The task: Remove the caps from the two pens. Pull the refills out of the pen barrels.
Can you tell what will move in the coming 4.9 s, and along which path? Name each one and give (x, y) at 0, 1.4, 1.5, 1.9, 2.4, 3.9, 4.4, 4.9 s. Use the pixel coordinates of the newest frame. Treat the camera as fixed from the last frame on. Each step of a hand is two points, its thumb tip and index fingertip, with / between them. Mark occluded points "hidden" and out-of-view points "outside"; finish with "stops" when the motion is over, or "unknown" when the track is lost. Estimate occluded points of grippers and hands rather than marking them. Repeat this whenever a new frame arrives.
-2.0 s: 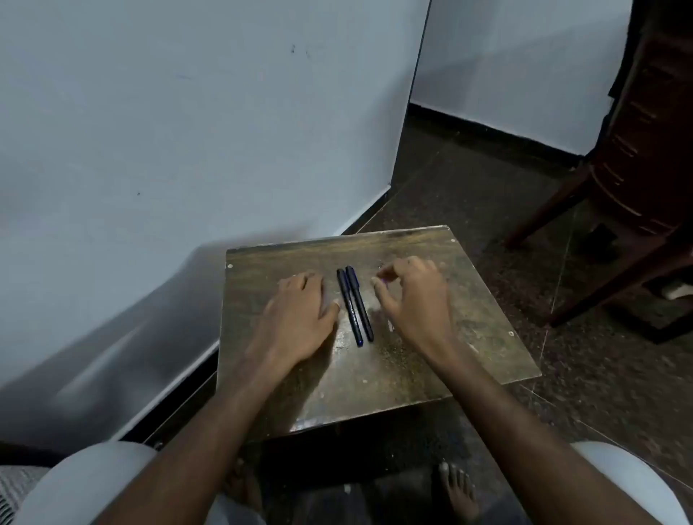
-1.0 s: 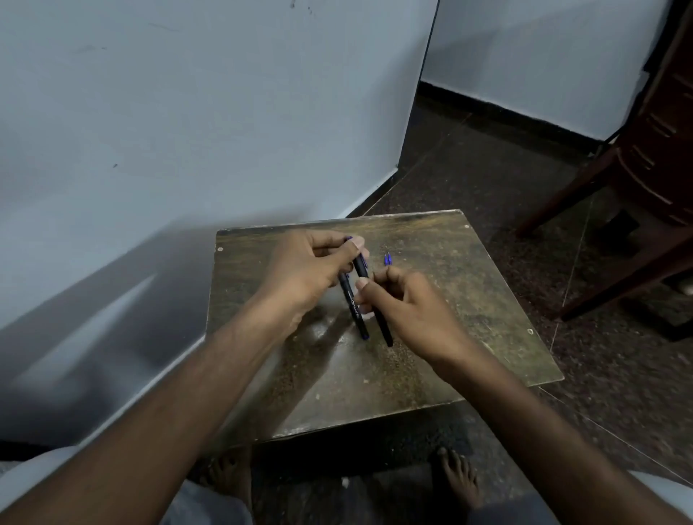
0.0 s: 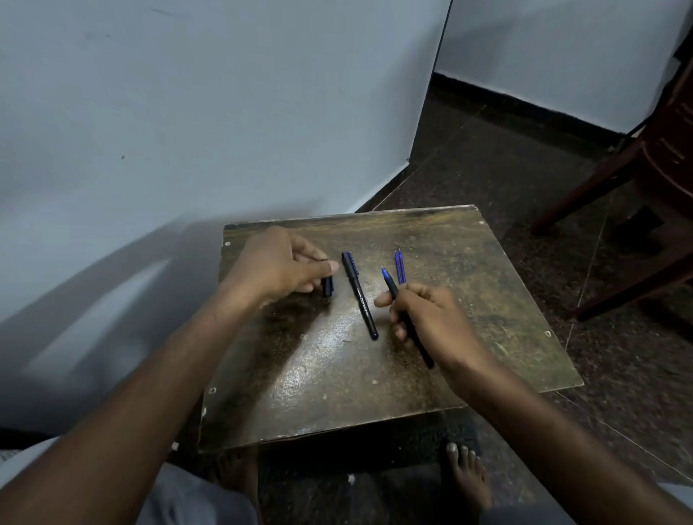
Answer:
black pen barrel: (416, 337) (392, 309) (389, 308) (398, 310) (398, 310) hidden (477, 288) (494, 307)
black and blue pen tip section: (389, 280) (378, 251) (378, 248) (382, 252) (382, 252) (373, 258) (378, 266) (377, 267)
blue ink refill: hidden hidden hidden hidden hidden (445, 246) (461, 269) (442, 250)
left hand: (335, 267)/(326, 265) (373, 240)/(384, 241) (370, 238)/(383, 240) (372, 240)/(387, 243) (374, 239)/(391, 243) (377, 241)/(379, 251) (381, 248)/(384, 259) (381, 251)/(384, 262)
right hand: (398, 304)/(377, 308) (395, 277)/(373, 289) (386, 290)/(377, 296) (381, 287)/(381, 296) (388, 271)/(374, 283) (451, 252)/(452, 289) (454, 281)/(478, 294) (467, 314)/(496, 317)

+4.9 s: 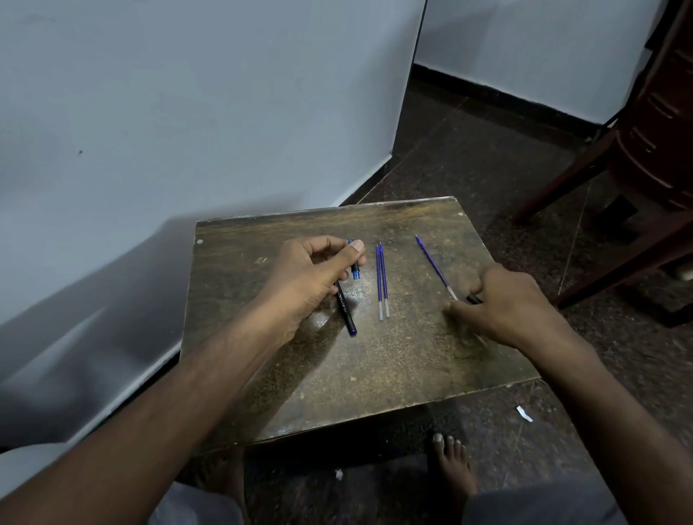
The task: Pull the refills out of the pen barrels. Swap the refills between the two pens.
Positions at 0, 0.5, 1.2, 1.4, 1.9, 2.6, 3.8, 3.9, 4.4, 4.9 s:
black pen barrel: (473, 299) hidden hidden hidden (436, 256) (441, 250) hidden hidden (401, 247) (392, 247)
black and blue pen tip section: (354, 262) (351, 261) (349, 261) (347, 258) (337, 248) (324, 229) (304, 215) (292, 209) (286, 205) (307, 214)
blue ink refill: (384, 280) (384, 280) (400, 270) (400, 271) (398, 261) (382, 250) (348, 234) (336, 226) (333, 222) (343, 230)
left hand: (357, 245)/(360, 256) (355, 242)/(356, 256) (352, 244)/(353, 253) (349, 242)/(352, 250) (336, 231)/(342, 242) (318, 221)/(327, 230) (323, 214)/(324, 218) (310, 204)/(313, 213) (304, 202)/(308, 208) (326, 212)/(328, 218)
right hand: (447, 306)/(475, 308) (384, 277)/(405, 292) (406, 280)/(419, 290) (408, 284)/(425, 296) (413, 267)/(412, 277) (394, 251)/(394, 259) (398, 254)/(389, 258) (403, 269)/(385, 260) (390, 248)/(388, 244) (386, 255)/(387, 242)

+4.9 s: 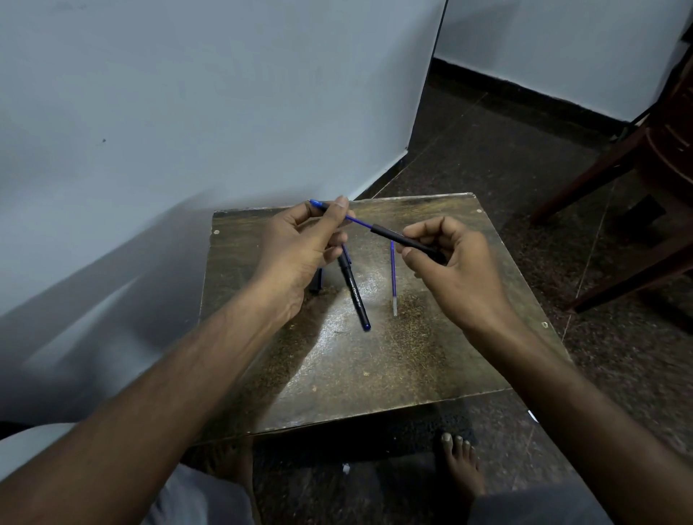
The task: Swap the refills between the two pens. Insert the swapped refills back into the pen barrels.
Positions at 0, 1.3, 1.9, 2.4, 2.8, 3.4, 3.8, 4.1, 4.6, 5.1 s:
black pen barrel: (409, 242) (398, 237) (391, 235) (387, 240) (376, 251) (377, 254) (388, 246) (387, 247) (379, 253) (376, 258)
black pen cap with blue clip: (316, 281) (316, 281) (316, 281) (316, 281) (316, 281) (316, 281) (316, 281) (310, 263) (314, 203) (341, 230)
black and blue pen tip section: (324, 207) (341, 210) (341, 211) (341, 210) (339, 215) (343, 218) (361, 211) (362, 214) (351, 222) hidden
left hand: (344, 205)/(345, 211) (357, 211)/(358, 221) (358, 212)/(356, 221) (352, 207)/(362, 214) (346, 207)/(354, 214) (341, 203)/(356, 213) (334, 253)/(311, 257) (323, 264)/(313, 257) (305, 191)/(306, 198) (333, 209)/(336, 222)
right hand: (402, 250)/(405, 237) (412, 223)/(405, 246) (402, 231)/(407, 238) (391, 248)/(398, 252) (379, 263)/(386, 264) (388, 260)/(371, 278) (401, 252)/(383, 270) (400, 252)/(384, 271) (397, 261)/(384, 278) (390, 264)/(381, 282)

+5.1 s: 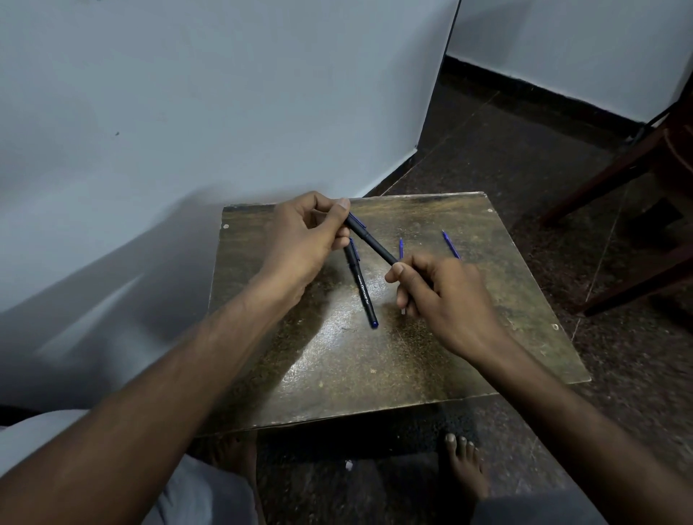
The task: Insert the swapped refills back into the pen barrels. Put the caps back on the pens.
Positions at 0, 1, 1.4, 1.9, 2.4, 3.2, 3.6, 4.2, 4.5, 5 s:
black pen barrel: (387, 255) (319, 285) (320, 293) (323, 307) stops
black pen barrel: (365, 298) (365, 298) (365, 298) (366, 287) (382, 260) (397, 263) (399, 274) (390, 289) (387, 288) (385, 288)
black pen cap with blue clip: (355, 225) (310, 232) (318, 246) hidden hidden hidden hidden hidden hidden hidden
black pen cap with blue clip: (351, 253) (351, 253) (351, 253) (343, 253) (362, 227) (338, 243) (338, 264) stops
black and blue pen tip section: hidden hidden hidden hidden hidden (389, 255) (387, 260) (375, 228) stops
left hand: (343, 206)/(346, 218) (323, 238)/(303, 219) (331, 246)/(312, 234) (348, 256)/(343, 256) (373, 223)/(372, 230) (356, 234)/(336, 226) (362, 244)/(340, 243) (366, 217)/(384, 218) (369, 217)/(385, 221) (384, 206)/(383, 227)
right hand: (400, 262)/(390, 279) (374, 271)/(383, 283) (369, 283)/(380, 287) (367, 295)/(381, 306) (372, 261)/(383, 272) (406, 263)/(402, 268) (401, 274)/(393, 291) (390, 276)/(370, 281) (388, 281)/(375, 286) (379, 284)/(378, 281)

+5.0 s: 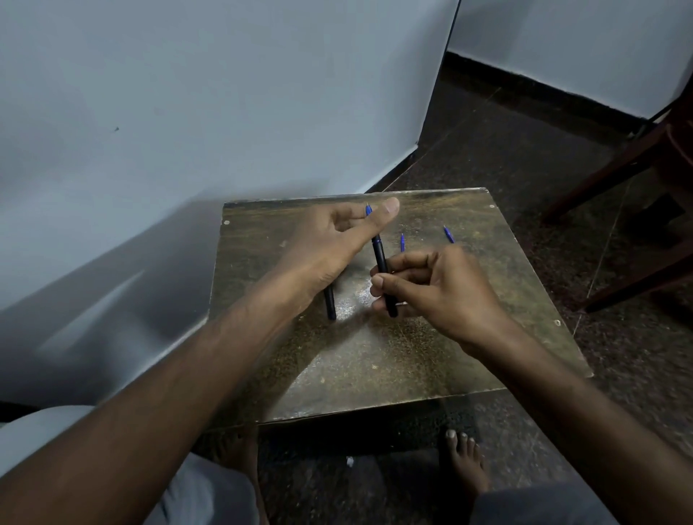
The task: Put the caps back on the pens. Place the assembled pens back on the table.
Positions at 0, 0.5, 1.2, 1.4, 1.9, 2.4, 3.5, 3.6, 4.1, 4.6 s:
black pen barrel: (387, 284) (389, 280) (380, 280) (387, 277) (398, 276) (402, 272) (447, 283) (447, 273) (514, 240) (509, 242)
black and blue pen tip section: (372, 224) (377, 224) (366, 225) (375, 219) (344, 235) hidden (346, 286) stops
blue ink refill: hidden hidden hidden hidden (384, 224) (391, 218) (400, 270) (410, 277) (490, 255) (486, 262)
left hand: (386, 201)/(385, 223) (379, 198)/(386, 215) (383, 193)/(370, 219) (376, 206)/(387, 211) (350, 220)/(341, 216) (370, 274)/(351, 267) (391, 225)/(385, 233) (401, 235)/(394, 242) (400, 252)/(396, 254) (397, 256)/(395, 257)
right hand: (381, 279)/(380, 276) (380, 274)/(378, 273) (373, 283)/(375, 279) (377, 280)/(381, 277) (385, 281)/(392, 276) (390, 273)/(399, 272) (430, 276)/(420, 272) (419, 269)/(419, 282) (482, 256)/(495, 266) (477, 259)/(488, 265)

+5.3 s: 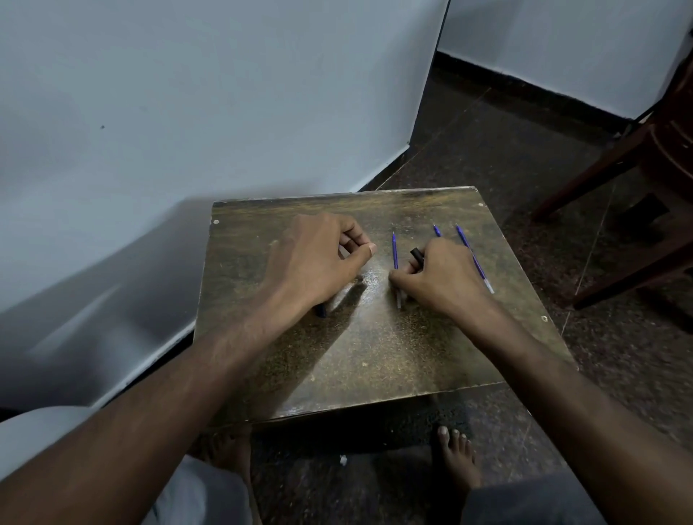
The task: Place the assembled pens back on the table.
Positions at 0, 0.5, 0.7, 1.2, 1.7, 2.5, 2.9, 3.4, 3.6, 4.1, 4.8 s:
black pen barrel: (419, 257) (407, 252) (403, 250) (375, 251) (386, 274) (384, 268) (386, 272) (384, 279) (386, 280) (393, 267) (393, 258)
black and blue pen tip section: (332, 285) (332, 285) (332, 285) (332, 285) (332, 285) (343, 275) (340, 207) (335, 195) (339, 200) (368, 219) (367, 218)
blue ink refill: (395, 265) (377, 253) (367, 241) (337, 193) (375, 216) (368, 217) (366, 221) (357, 230) (359, 232) hidden hidden
left hand: (375, 242)/(367, 245) (375, 234)/(366, 252) (364, 223)/(361, 228) (328, 180)/(328, 186) (378, 226)/(378, 226) (353, 276)/(335, 266) (338, 192)/(337, 183) (325, 181)/(323, 179) (332, 185)/(329, 182) (368, 213)/(367, 213) (359, 215)/(366, 210)
right hand: (399, 276)/(407, 292) (380, 263)/(388, 276) (369, 250)/(382, 262) (376, 253)/(375, 257) (377, 243)/(378, 246) (374, 245)/(377, 247) (376, 248)/(377, 251) (371, 257)/(374, 261) (372, 256)/(374, 258) (386, 242)/(377, 246) (391, 233)/(374, 248)

